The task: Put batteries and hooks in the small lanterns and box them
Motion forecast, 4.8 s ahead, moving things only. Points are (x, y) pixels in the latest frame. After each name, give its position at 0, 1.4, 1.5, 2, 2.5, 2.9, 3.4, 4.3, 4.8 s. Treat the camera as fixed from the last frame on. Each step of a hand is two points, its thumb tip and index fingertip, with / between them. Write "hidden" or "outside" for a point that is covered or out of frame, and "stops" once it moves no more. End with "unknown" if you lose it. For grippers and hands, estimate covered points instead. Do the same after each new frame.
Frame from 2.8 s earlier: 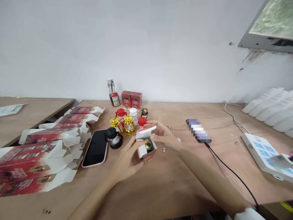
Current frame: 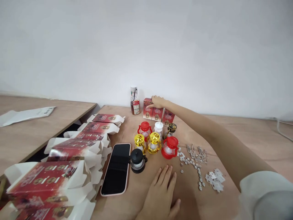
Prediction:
red printed lantern box: (168, 116) (160, 104) stops
red printed lantern box: (148, 109) (144, 102) stops
red printed lantern box: (158, 112) (153, 102) stops
small red lantern: (170, 147) (170, 147) (170, 147) (170, 149) (177, 174) (173, 169) (171, 165) (175, 166) (181, 176)
silver button battery: hidden hidden hidden hidden hidden hidden hidden (197, 166) (203, 175)
left hand: (175, 203)/(177, 175) (174, 202)/(176, 175) (175, 203)/(177, 174) (180, 201)/(176, 172) (185, 191)/(174, 173) (179, 184)/(166, 164) (176, 179)/(165, 157) (176, 178)/(172, 161) (180, 189)/(176, 169)
right hand: (144, 108)/(151, 100) (155, 103)/(157, 96) (156, 99)/(159, 92) (170, 151)/(167, 141) (194, 209)/(186, 206) (181, 168)/(180, 169) (181, 171)/(181, 173) (200, 167)/(200, 169) (207, 175)/(201, 172)

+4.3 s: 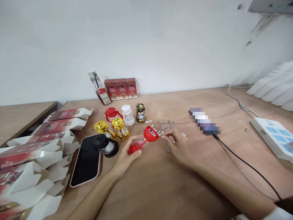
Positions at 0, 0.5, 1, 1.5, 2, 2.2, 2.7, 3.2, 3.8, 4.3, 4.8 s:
small red lantern: (143, 141) (146, 147) (147, 159) (144, 156) (144, 155) (143, 157) (142, 157) (141, 153) (143, 153) (144, 152) (144, 150)
silver button battery: (161, 136) (162, 140) (160, 152) (157, 155) (156, 154) (155, 158) hidden hidden hidden hidden hidden
silver button battery: hidden hidden hidden hidden hidden hidden hidden hidden (158, 144) (152, 151) hidden
left hand: (142, 150)/(142, 138) (145, 158)/(144, 144) (150, 179)/(147, 141) (148, 157)/(140, 148) (144, 155)/(137, 146) (147, 158)/(136, 146) (145, 157)/(136, 145) (145, 156)/(136, 140) (146, 157)/(139, 143) (147, 158)/(141, 144) (143, 158)/(139, 144)
right hand: (163, 135)/(164, 137) (165, 139)/(160, 139) (167, 151)/(161, 154) (162, 153)/(158, 156) (159, 154)/(157, 155) (159, 157)/(156, 158) (164, 147)/(160, 145) (155, 143)/(158, 145) (159, 142)/(160, 145) (158, 152)/(153, 151) (160, 137)/(159, 134)

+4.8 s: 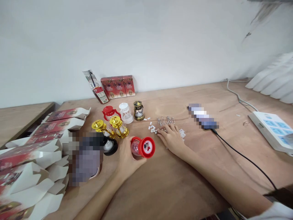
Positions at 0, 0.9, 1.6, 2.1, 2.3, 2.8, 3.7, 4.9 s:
right hand: (159, 134)/(158, 132) (159, 132)/(159, 134) (156, 146)/(153, 148) (160, 135)/(159, 134) (175, 130)/(172, 128) (174, 134)/(171, 136) (153, 149)/(146, 151) (146, 159)/(144, 148)

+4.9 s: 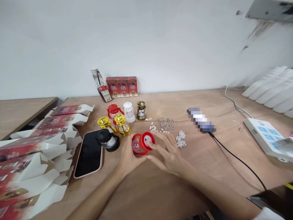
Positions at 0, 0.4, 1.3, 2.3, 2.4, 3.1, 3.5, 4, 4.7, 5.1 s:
right hand: (148, 155)/(148, 145) (149, 152)/(150, 143) (149, 154)/(151, 146) (150, 121)/(149, 121) (150, 120)/(149, 121) (152, 125)/(154, 124) (151, 123)/(153, 119) (151, 123)/(153, 123) (157, 141)/(159, 145) (157, 143)/(159, 146)

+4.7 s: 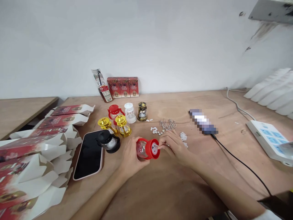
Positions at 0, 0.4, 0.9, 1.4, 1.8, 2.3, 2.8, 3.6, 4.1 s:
small red lantern: (147, 149) (147, 149) (148, 150) (150, 153) (147, 151) (140, 147) (137, 145) (136, 143) (133, 140)
metal wire hook: hidden hidden hidden hidden hidden (180, 120) (179, 124) (174, 122) (155, 149)
left hand: (145, 156)/(143, 140) (145, 156)/(143, 140) (146, 156)/(144, 141) (148, 157)/(145, 139) (151, 157)/(143, 137) (147, 152)/(139, 136) (147, 149)/(140, 138) (145, 147)/(134, 133) (139, 141)/(131, 134)
right hand: (159, 143)/(160, 147) (158, 145)/(161, 148) (158, 146)/(160, 149) (160, 142)/(167, 143) (168, 130)/(167, 131) (188, 116)/(186, 117) (183, 119)/(182, 118) (179, 120)/(177, 119) (154, 158)/(152, 136)

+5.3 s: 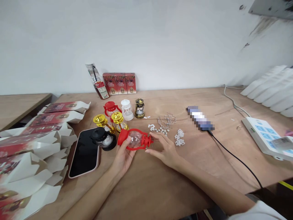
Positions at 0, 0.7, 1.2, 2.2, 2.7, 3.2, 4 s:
small red lantern: (135, 140) (135, 140) (136, 140) (142, 142) stops
red and white folding carton: (16, 172) (16, 172) (16, 172) (16, 172) outside (52, 191) (136, 182)
left hand: (132, 135)/(131, 133) (132, 136)/(133, 134) (133, 138)/(133, 134) (129, 165)/(130, 150) (8, 187)/outside unknown
right hand: (147, 150)/(150, 133) (147, 152)/(148, 134) (148, 151)/(149, 137) (151, 155)/(144, 154) (148, 173)/(143, 173) (145, 201)/(135, 181) (151, 165)/(147, 159)

